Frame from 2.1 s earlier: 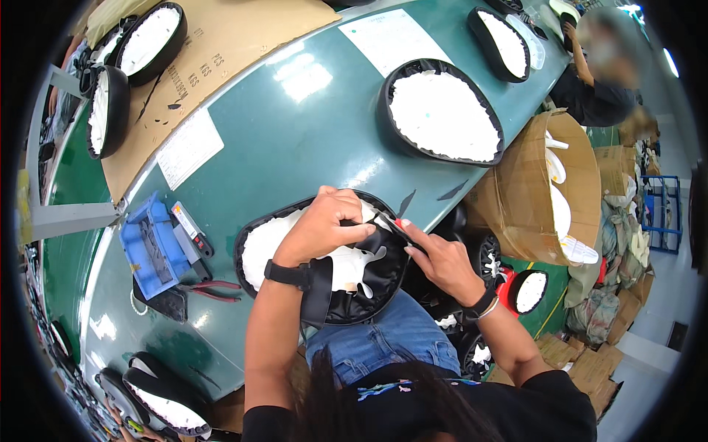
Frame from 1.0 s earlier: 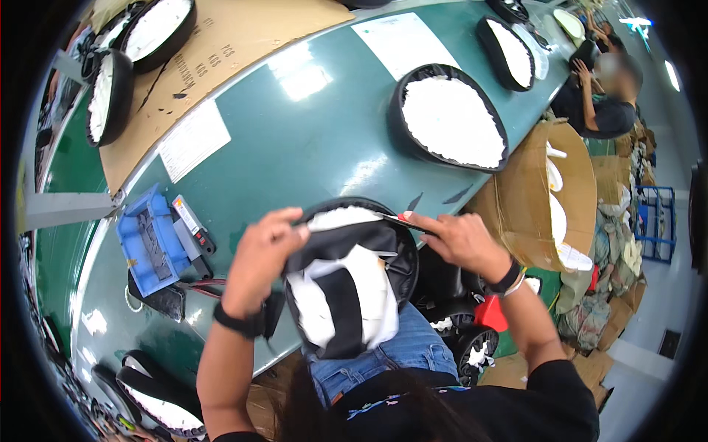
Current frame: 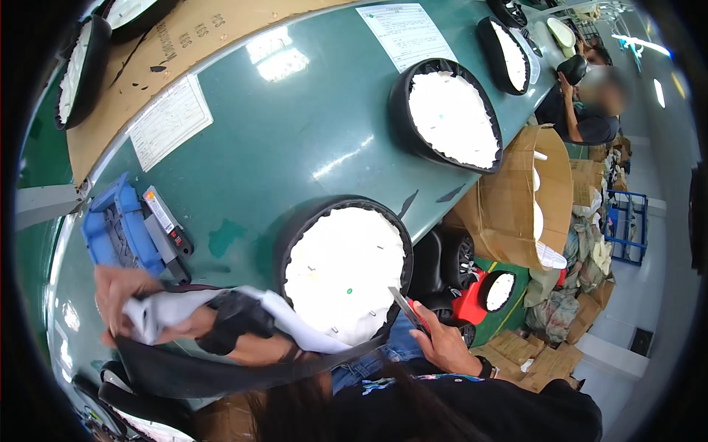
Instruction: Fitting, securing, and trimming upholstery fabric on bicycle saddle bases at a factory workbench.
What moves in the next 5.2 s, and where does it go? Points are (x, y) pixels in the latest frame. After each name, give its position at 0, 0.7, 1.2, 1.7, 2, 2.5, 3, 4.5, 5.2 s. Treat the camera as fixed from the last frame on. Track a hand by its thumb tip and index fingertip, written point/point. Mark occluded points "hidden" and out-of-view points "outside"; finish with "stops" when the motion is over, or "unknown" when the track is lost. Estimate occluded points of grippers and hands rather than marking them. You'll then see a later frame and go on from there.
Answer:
red utility knife: (412, 309) (394, 33) outside (376, 248) (405, 202) (414, 217) (424, 223) (414, 260) (407, 258)
black saddle with white base: (345, 276) (264, 150) (83, 54) (75, 75) stops
black saddle with white base: hidden outside outside (306, 195) (358, 279) (369, 305) (375, 318) (375, 276) (364, 259)
black and white fabric strip: (216, 359) (313, 318) (313, 318) (313, 318) (313, 318) hidden hidden hidden hidden
left hand: (153, 294)/(130, 272) (201, 197)/(211, 187) (61, 107)/(82, 105) (240, 215)/(226, 215) (301, 302)/(278, 296) (358, 240)/(347, 246) (371, 260)/(365, 265) (369, 190)/(358, 201) (348, 169)/(326, 179)
right hand: (413, 332)/(421, 299) (370, 56)/(373, 49) outside (377, 267)/(370, 253) (400, 225)/(399, 206) (420, 235)/(411, 208) (442, 228)/(407, 226) (418, 279)/(425, 244) (413, 283)/(416, 250)

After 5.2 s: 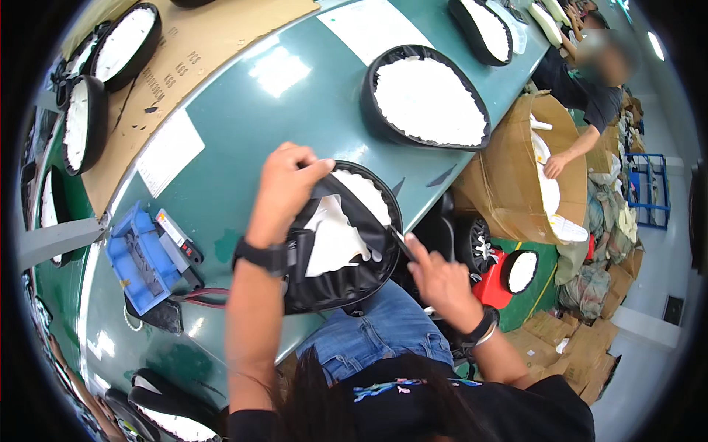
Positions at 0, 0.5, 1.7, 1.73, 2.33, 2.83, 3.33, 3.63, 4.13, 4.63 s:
red utility knife: (403, 243) (368, 206) (384, 234) (387, 238) (398, 201) (325, 200) (412, 244) (408, 246) (404, 255) (361, 212)
black saddle with white base: (330, 241) (326, 277) (299, 271) (299, 271) (319, 266) (326, 282) (324, 285) (316, 272) (310, 267) (312, 289)
black and white fabric strip: (348, 204) (251, 234) (251, 260) (252, 261) (286, 287) (293, 321) (279, 331) (286, 321) (336, 250) (316, 300)
left hand: (327, 166)/(309, 177) (319, 217)/(306, 224) (207, 254)/(203, 264) (200, 262)/(197, 272) (217, 277)/(211, 270) (365, 249)/(356, 251) (376, 297)/(369, 303) (389, 248)/(376, 249) (323, 204)/(308, 215) (310, 233)/(300, 232)
right hand: (412, 266)/(410, 234) (385, 216)/(353, 200) (403, 269)/(388, 233) (405, 273)/(392, 236) (381, 238)/(393, 189) (346, 224)/(318, 190) (431, 259)/(411, 238) (423, 263)/(411, 232) (415, 276)/(410, 243) (385, 218)/(345, 204)

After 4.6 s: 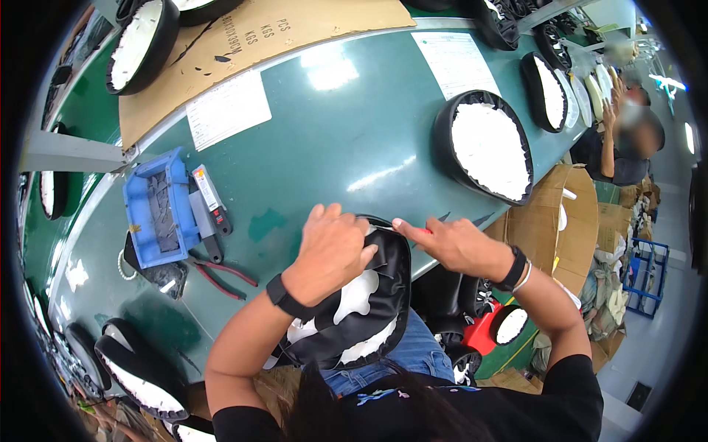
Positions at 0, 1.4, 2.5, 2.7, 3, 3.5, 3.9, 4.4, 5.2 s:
red utility knife: (412, 231) (538, 64) (517, 182) (466, 213) (444, 217) (445, 221) (440, 227) (432, 230) (423, 247)
black saddle with white base: (348, 293) (217, 87) (184, 50) (188, 118) (208, 158) (200, 95) (118, 55) (143, 69) (143, 69)
black saddle with white base: hidden (508, 9) (441, 170) (418, 230) (401, 255) (404, 254) (403, 257) (400, 261) (364, 284)
black and white fabric strip: (348, 304) (302, 145) (293, 181) (255, 291) (257, 284) (300, 257) (213, 96) (298, 321) hidden
left hand: (361, 238)/(351, 233) (169, 123)/(189, 119) (357, 352)/(355, 351) (317, 383)/(317, 382) (256, 299)/(234, 293) (154, 149)/(169, 131) (160, 37)/(159, 28) (317, 378)/(320, 373) (382, 252)/(373, 262)
right hand: (430, 243)/(400, 220) (526, 58)/(529, 54) (514, 198)/(501, 183) (481, 232)/(470, 219) (460, 239)/(450, 231) (453, 244)/(451, 236) (448, 249)/(447, 240) (441, 242)/(431, 225) (433, 264)/(409, 235)

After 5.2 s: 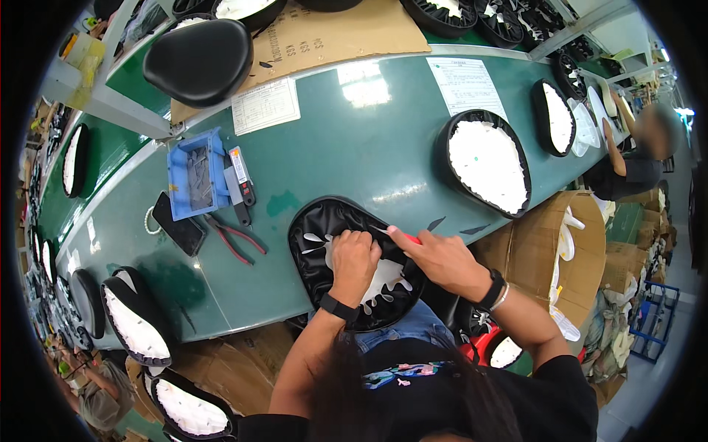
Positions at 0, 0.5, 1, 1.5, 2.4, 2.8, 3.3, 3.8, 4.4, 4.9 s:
red utility knife: (408, 238) (419, 248) (426, 261) (405, 224) (405, 273) (407, 220) (421, 250) (428, 288) (387, 211) (437, 259)
black saddle with white base: (354, 265) (348, 264) (338, 260) (326, 247) (329, 230) (350, 251) (339, 225) (330, 247) (348, 277) (357, 278)
black and white fabric strip: hidden hidden hidden hidden (374, 228) (350, 231) (356, 214) (276, 254) (298, 325) (365, 319)
left hand: (375, 242)/(366, 249) (381, 248)/(371, 246) (395, 271)/(376, 264) (382, 222)/(372, 220) (378, 194)/(359, 197) (335, 222)/(334, 229) (346, 195)/(319, 201) (224, 212)/(228, 213) (385, 262)/(371, 266) (378, 293)/(364, 300)
right hand: (418, 255)/(396, 225) (434, 262)/(406, 238) (434, 280)/(416, 250) (419, 248)/(408, 220) (404, 291)/(415, 260) (424, 233)/(404, 212) (426, 275)/(422, 242) (414, 301)/(436, 271) (393, 232)/(389, 198) (443, 274)/(423, 254)

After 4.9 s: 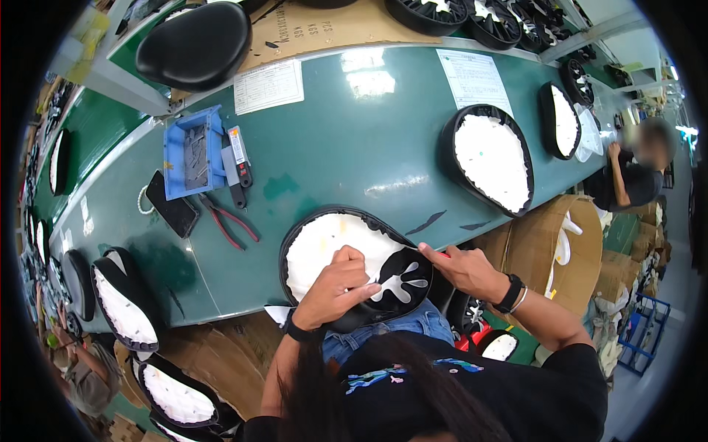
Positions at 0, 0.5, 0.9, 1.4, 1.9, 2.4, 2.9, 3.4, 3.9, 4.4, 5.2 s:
red utility knife: (436, 253) (432, 260) (420, 234) (412, 213) (402, 256) (407, 228) (466, 103) (343, 8) (370, 2) (437, 239) (417, 214)
black saddle with white base: (354, 269) (349, 257) (335, 241) (346, 250) (327, 229) (339, 250) (344, 113) (200, 21) (263, 51) stops
black saddle with white base: hidden hidden hidden hidden hidden hidden outside outside outside (360, 220) (358, 274)
black and white fabric strip: (360, 312) (358, 300) (348, 282) (343, 236) (327, 202) (276, 310) hidden hidden hidden hidden hidden
left hand: (374, 285)/(359, 291) (408, 253)/(393, 248) (401, 221)/(393, 216) (343, 177)/(333, 189) (264, 147)/(278, 162) (192, 306)/(193, 310) (286, 162)/(289, 151) (183, 84)/(202, 79) (229, 80)/(251, 81) (257, 250)/(243, 234) (363, 233)/(351, 240)
right hand: (440, 268)/(421, 247) (437, 289)/(436, 256) (426, 257)/(426, 223) (424, 235)/(417, 203) (403, 282)/(412, 244) (383, 249)/(411, 220) (451, 109)/(459, 99) (327, 12)/(329, 7) outside/(350, 5) (430, 253)/(431, 245) (419, 235)/(420, 206)

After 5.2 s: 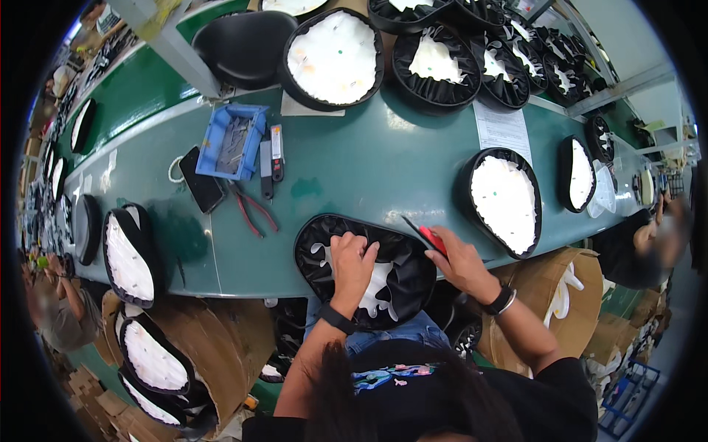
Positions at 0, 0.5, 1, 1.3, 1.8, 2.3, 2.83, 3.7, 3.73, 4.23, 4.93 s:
red utility knife: (428, 236) (423, 241) (447, 260) (438, 255) (430, 273) (417, 272) (406, 293) (396, 225) (401, 227) (416, 302) (372, 210)
black saddle with white base: (365, 272) (352, 271) (355, 274) (358, 267) (357, 260) (350, 249) (351, 229) (352, 242) (353, 238) (356, 249) (360, 278)
left hand: (375, 245)/(364, 249) (378, 246)/(371, 247) (385, 262)/(364, 262) (397, 250)/(381, 249) (420, 257)/(412, 252) (398, 256)/(394, 244) (392, 228)/(369, 225) (375, 228)/(358, 233) (378, 224)/(360, 229) (215, 200)/(230, 211) (387, 268)/(374, 256)
right hand: (426, 255)/(432, 229) (438, 257)/(409, 236) (454, 272)/(432, 249) (448, 282)/(435, 252) (430, 295)/(439, 267) (422, 292)/(428, 266) (408, 314)/(417, 286) (419, 244)/(401, 218) (421, 247)/(403, 219) (410, 323)/(425, 296) (368, 240)/(367, 205)

